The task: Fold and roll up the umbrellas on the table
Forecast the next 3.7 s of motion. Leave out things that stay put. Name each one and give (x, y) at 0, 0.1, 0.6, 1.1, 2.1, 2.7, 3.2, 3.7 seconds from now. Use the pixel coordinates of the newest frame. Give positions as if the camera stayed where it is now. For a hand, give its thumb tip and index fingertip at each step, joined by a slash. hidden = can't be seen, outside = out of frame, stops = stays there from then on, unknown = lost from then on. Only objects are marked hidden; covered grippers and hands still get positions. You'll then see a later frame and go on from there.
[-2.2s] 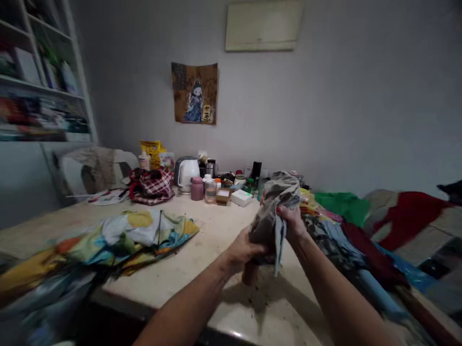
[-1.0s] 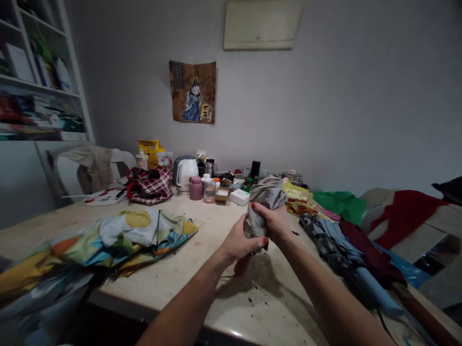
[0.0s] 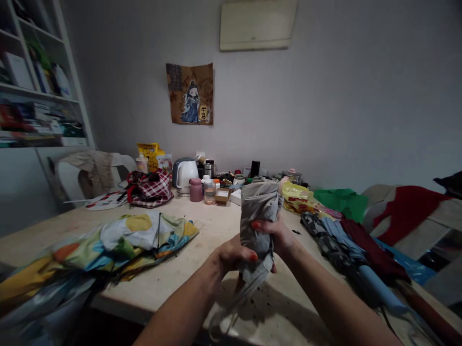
grey folding umbrella with wooden handle: (257, 231) (257, 228) (264, 223) (271, 211) (269, 233) (267, 237) (268, 249) (243, 225)
left hand: (259, 258)/(269, 254) (263, 251)/(266, 245) (269, 258)/(272, 239) (270, 240)/(256, 215) (244, 211)/(241, 210) (266, 240)/(271, 232) (269, 261)/(279, 249) (255, 225)/(252, 226)
right hand: (252, 220)/(251, 205) (248, 216)/(252, 199) (260, 213)/(261, 201) (262, 202)/(266, 200) (270, 211)/(269, 213) (264, 220)/(259, 225) (278, 242)/(254, 221) (260, 214)/(261, 209)

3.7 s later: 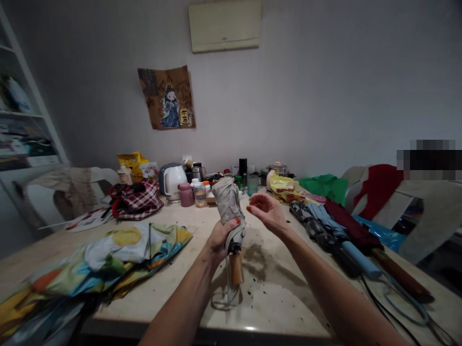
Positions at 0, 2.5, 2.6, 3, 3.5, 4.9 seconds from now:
grey folding umbrella with wooden handle: (232, 223) (254, 241) (255, 240) (248, 236) (254, 240) (235, 223)
left hand: (243, 221)/(241, 223) (248, 254)/(271, 254) (245, 253)/(270, 250) (252, 250)/(260, 241) (255, 259)/(260, 227) (247, 235)/(239, 222)

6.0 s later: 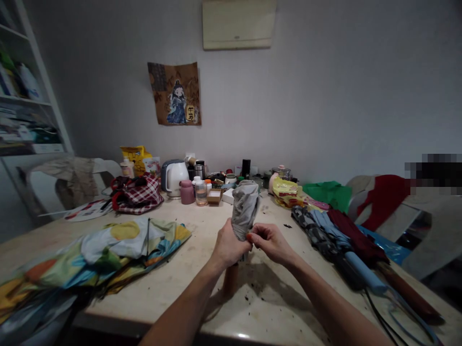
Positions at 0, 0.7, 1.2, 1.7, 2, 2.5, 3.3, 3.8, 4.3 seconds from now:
grey folding umbrella with wooden handle: (241, 225) (220, 209) (213, 235) (231, 241) (279, 232) (299, 234) (303, 239) stops
colorful patterned umbrella with white handle: (103, 256) (103, 256) (103, 256) (103, 256) (103, 256) (103, 256) (103, 256) (86, 265) (179, 137)
left hand: (251, 241)/(243, 225) (237, 217)/(234, 214) (189, 210)/(194, 202) (198, 206)/(197, 205) (207, 210)/(203, 206) (223, 219)/(221, 214) (201, 283)/(204, 261) (99, 320)/(104, 298) (260, 217)/(252, 204)
right hand: (248, 233)/(255, 243) (235, 253)/(235, 226) (246, 290)/(234, 258) (266, 296)/(256, 275) (306, 269)/(301, 258) (321, 257)/(311, 240) (262, 230)/(262, 216) (265, 230)/(262, 219) unknown

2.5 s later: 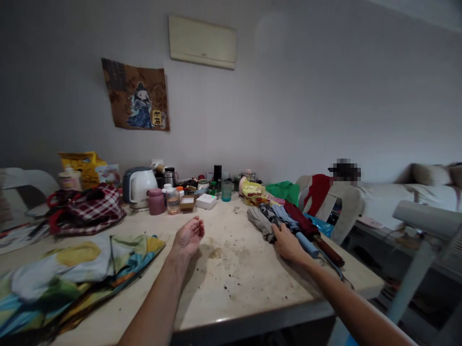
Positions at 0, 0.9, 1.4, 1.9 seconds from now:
colorful patterned umbrella with white handle: (76, 273) (76, 273) (45, 293) (168, 151)
left hand: (200, 222)/(197, 218) (186, 278)/(187, 259) outside/(65, 331) (234, 211)/(227, 202)
right hand: (281, 240)/(273, 228) (236, 227)/(234, 215) (238, 227)/(235, 218) unknown

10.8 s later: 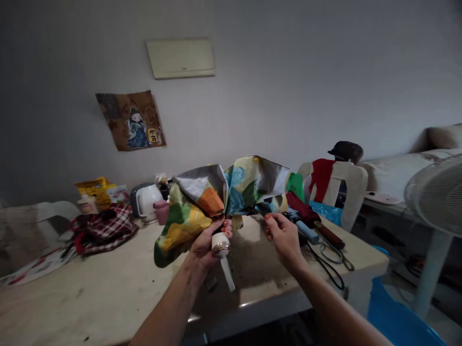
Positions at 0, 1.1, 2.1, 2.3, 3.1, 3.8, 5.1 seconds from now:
colorful patterned umbrella with white handle: (220, 200) (206, 208) (206, 207) (204, 205) (209, 206) (206, 209) (208, 211)
left hand: (225, 219)/(223, 222) (223, 224)/(222, 224) (209, 223)/(201, 228) (204, 217)/(198, 221) (205, 221)/(200, 226) (212, 229)/(205, 238) (220, 236)/(211, 242)
right hand: (263, 215)/(260, 219) (232, 244)/(224, 236) (265, 179)/(268, 182) (270, 179)/(273, 182) (249, 193)/(250, 190) (245, 213)/(246, 187) (256, 208)/(255, 214)

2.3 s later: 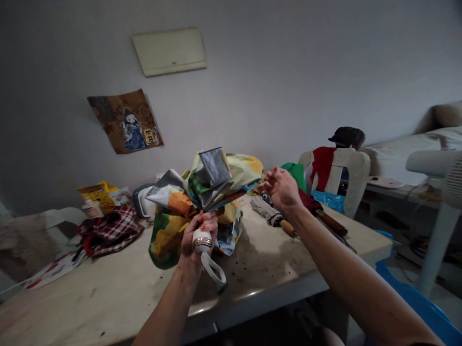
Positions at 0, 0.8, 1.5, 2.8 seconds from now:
left hand: (205, 214)/(199, 218) (206, 218)/(202, 223) (214, 225)/(207, 234) (222, 232)/(214, 238)
right hand: (269, 171)/(272, 175) (248, 187)/(249, 184) (245, 207)/(245, 182) (255, 202)/(255, 208)

